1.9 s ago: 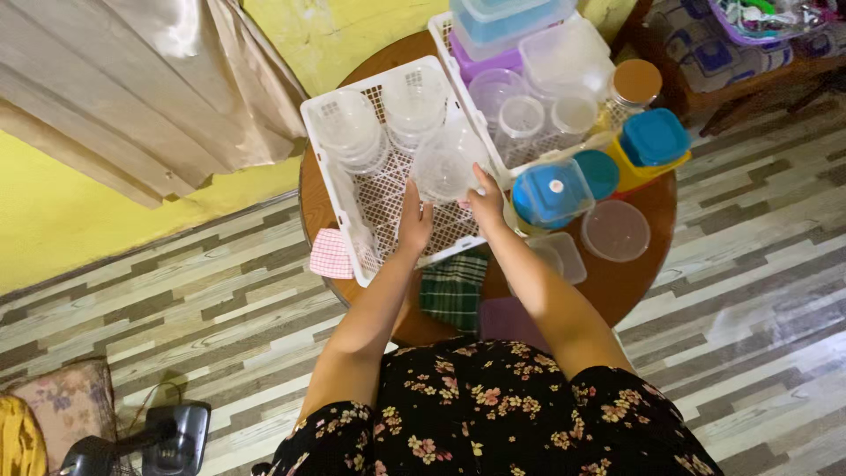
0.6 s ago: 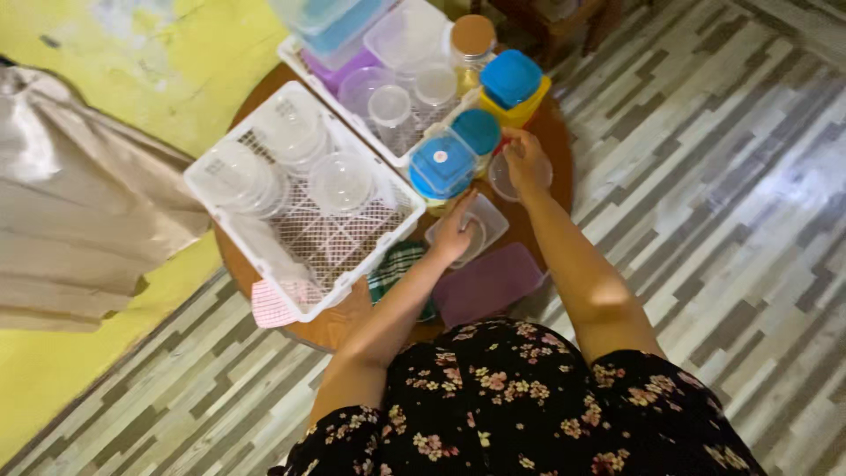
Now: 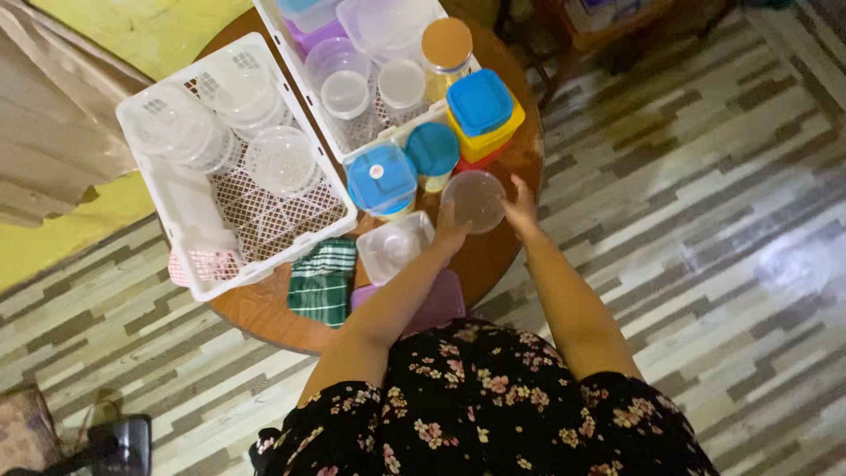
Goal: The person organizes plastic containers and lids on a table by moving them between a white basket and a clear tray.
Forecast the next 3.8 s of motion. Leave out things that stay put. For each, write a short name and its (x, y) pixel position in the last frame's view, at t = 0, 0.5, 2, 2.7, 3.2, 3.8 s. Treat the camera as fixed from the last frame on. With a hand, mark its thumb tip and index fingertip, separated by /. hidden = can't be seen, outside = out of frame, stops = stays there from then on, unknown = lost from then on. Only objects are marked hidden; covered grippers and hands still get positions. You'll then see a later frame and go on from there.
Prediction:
clear round container: (473, 202) (459, 207) (284, 135) (290, 129) stops
large yellow jar with blue lid and clear square top: (382, 182) (382, 182) (382, 182) (382, 182) (382, 182) (384, 159)
left hand: (472, 220)/(455, 190) (447, 215)/(438, 201) (281, 187)/(265, 171) (317, 176)/(312, 155) (391, 169)/(393, 152) (395, 159)/(375, 152)
right hand: (499, 194)/(513, 172) (481, 202)/(483, 191) (320, 149)/(331, 136) (355, 143)/(359, 128) (451, 145)/(466, 132) (431, 160)/(446, 148)

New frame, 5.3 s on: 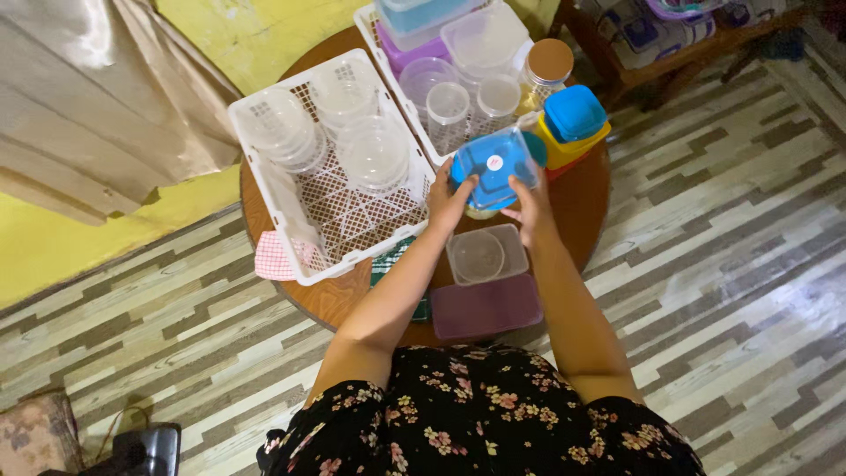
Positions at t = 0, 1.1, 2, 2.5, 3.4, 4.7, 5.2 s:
large yellow jar with blue lid and clear square top: (493, 172) (334, 167) (332, 165) stops
left hand: (476, 177)/(451, 158) (310, 173)/(294, 164) (323, 175)/(292, 160) (335, 188)/(321, 169) (377, 243)/(386, 231) (439, 195)/(445, 186) (511, 190)/(513, 179)
right hand: (512, 178)/(526, 160) (347, 164)/(357, 154) (369, 158)/(376, 158) (403, 208)/(412, 192) (385, 216)/(392, 204) (529, 171)/(533, 164) (572, 177)/(576, 171)

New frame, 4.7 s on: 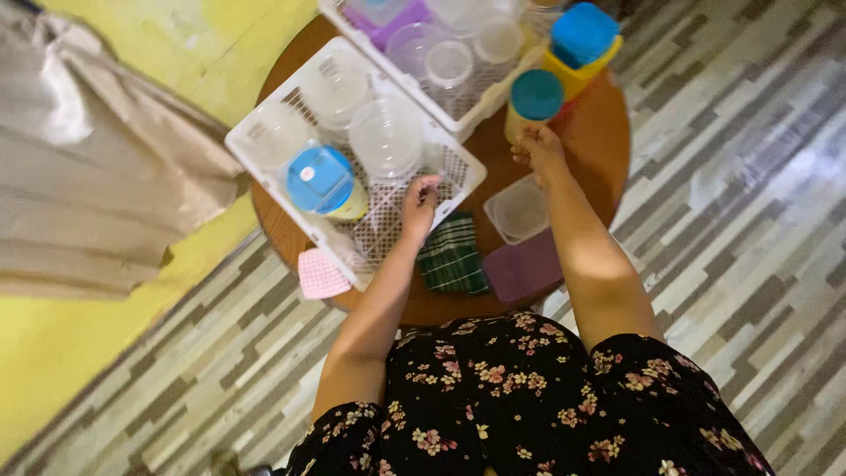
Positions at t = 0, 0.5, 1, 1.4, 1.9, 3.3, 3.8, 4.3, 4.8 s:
small yellow jar with round blue lid: (534, 102) (534, 102) (509, 124) (494, 99) (380, 187) (366, 235) stops
small blue square container: (583, 34) (583, 34) (583, 34) (583, 34) (583, 34) (583, 34) (583, 34) (578, 43) (542, 145)
left hand: (434, 189)/(437, 178) (505, 160)/(503, 148) (485, 164)/(479, 150) (442, 164)/(438, 151) (347, 219)/(334, 203) (440, 201)/(424, 178) (535, 148)/(518, 131) (520, 129)/(504, 118) (480, 146)/(475, 144)
right hand: (517, 135)/(520, 125) (564, 125)/(566, 117) (518, 130)/(524, 112) (510, 119)/(522, 88) (405, 186)/(401, 165) (496, 156)/(496, 137) (603, 109)/(608, 95) (585, 61)/(598, 36) (548, 149)/(549, 124)

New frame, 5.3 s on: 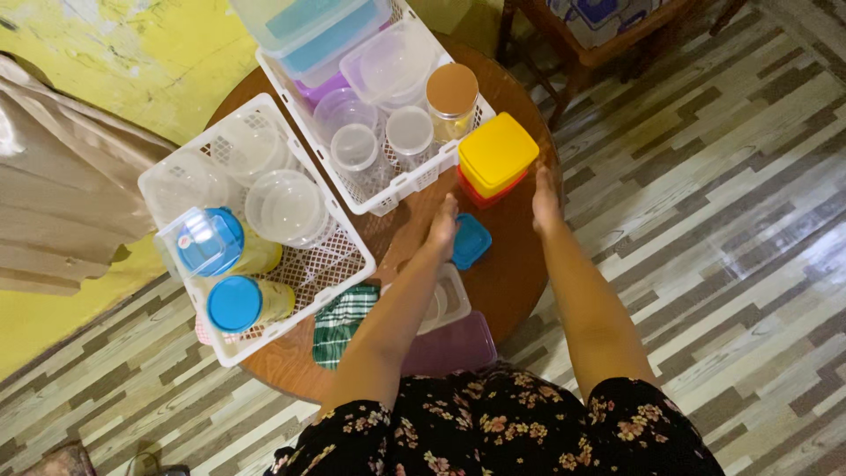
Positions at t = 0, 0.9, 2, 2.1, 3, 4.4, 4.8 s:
stacked yellow and red square containers: (494, 164) (508, 168) (308, 238) (312, 240) (331, 243) (319, 261) (319, 280)
yellow square lid: (498, 151) (506, 164) (289, 231) (293, 232) (318, 235) (309, 276) (322, 244)
left hand: (447, 192)/(450, 194) (466, 179)/(465, 175) (268, 255)/(290, 239) (269, 255)/(293, 239) (298, 255)/(311, 246) (314, 271)/(309, 251) (302, 270)/(303, 250)
right hand: (544, 171)/(542, 167) (555, 177)/(545, 166) (353, 217)/(345, 220) (354, 218)/(346, 221) (357, 217)/(360, 226) (333, 272)/(330, 256) (361, 224)/(362, 201)

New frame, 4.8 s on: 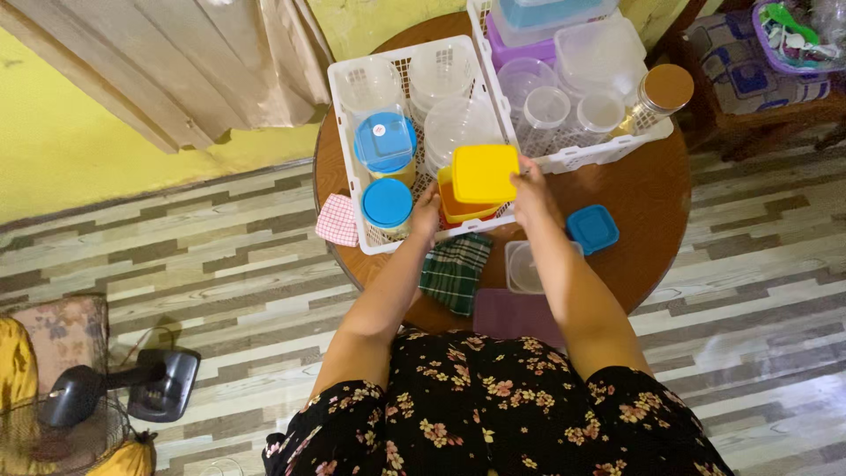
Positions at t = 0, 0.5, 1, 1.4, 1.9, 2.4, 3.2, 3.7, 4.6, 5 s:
small blue square container: (592, 229) (592, 229) (592, 229) (592, 229) (571, 222) (567, 174) (456, 168) stops
yellow square lid: (485, 173) (461, 184) (463, 184) (455, 191) stops
purple rectangular lid: (517, 316) (517, 316) (517, 316) (517, 316) (517, 316) (517, 316) (517, 316) (517, 316) (516, 298) (518, 291)
left hand: (439, 193)/(443, 177) (436, 201)/(428, 178) (432, 203)/(417, 173) (510, 226)/(510, 186) (528, 237)/(528, 197) (492, 226)/(483, 187) (423, 231)/(406, 201) (485, 275)/(487, 242) (487, 279)/(479, 260) (477, 260)/(476, 256)
right hand: (509, 174)/(515, 156) (488, 184)/(483, 164) (481, 186)/(487, 159) (530, 201)/(538, 168) (567, 227)/(583, 202) (567, 189)/(579, 176) (467, 179)/(470, 170) (571, 255)/(574, 243) (541, 286)/(550, 272) (558, 273)/(563, 276)

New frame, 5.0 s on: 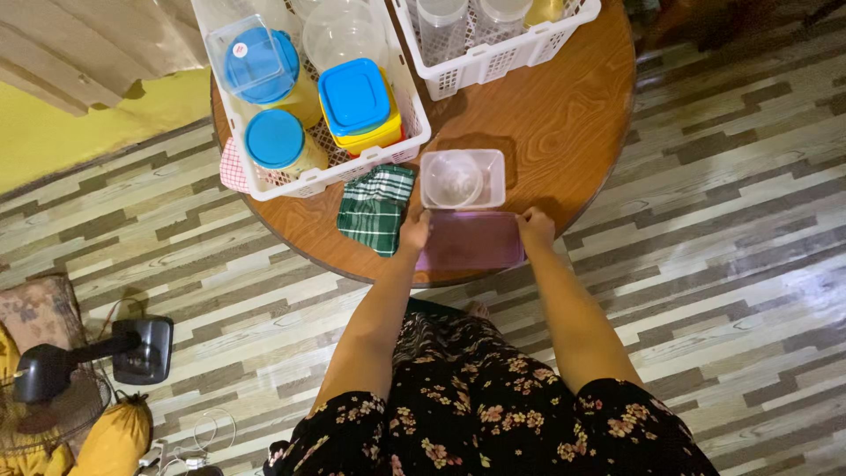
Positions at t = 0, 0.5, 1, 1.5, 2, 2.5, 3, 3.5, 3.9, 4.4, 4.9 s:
clear rectangular container: (463, 178) (456, 178) (462, 175) (483, 170) (497, 151) (503, 161) (502, 141) (502, 141) (502, 141) (507, 147) (488, 154)
purple rectangular lid: (471, 241) (464, 241) (483, 232) (514, 207) (513, 209) (529, 190) (519, 165) stops
white plastic basket: (311, 79) (311, 79) (311, 79) (311, 79) (311, 79) (311, 79) (343, 93) (340, 76) (337, 48) stops
left hand: (430, 210)/(430, 205) (434, 191)/(437, 196) (437, 192)/(435, 182) (449, 178)/(449, 167) (464, 149)/(468, 149) (426, 200)/(419, 188) (360, 194)/(352, 190) (356, 176)/(345, 177) (359, 159)/(360, 154) (406, 176)/(397, 162) (447, 193)/(442, 180)
right hand: (516, 216)/(523, 219) (491, 229)/(505, 221) (483, 251)/(515, 202) (539, 195)/(537, 184) (539, 188)/(535, 180) (539, 203)/(544, 195) (490, 173)/(491, 171) (442, 142)/(442, 141) (442, 124)/(440, 126) (530, 155)/(548, 143) (504, 170)/(514, 166)

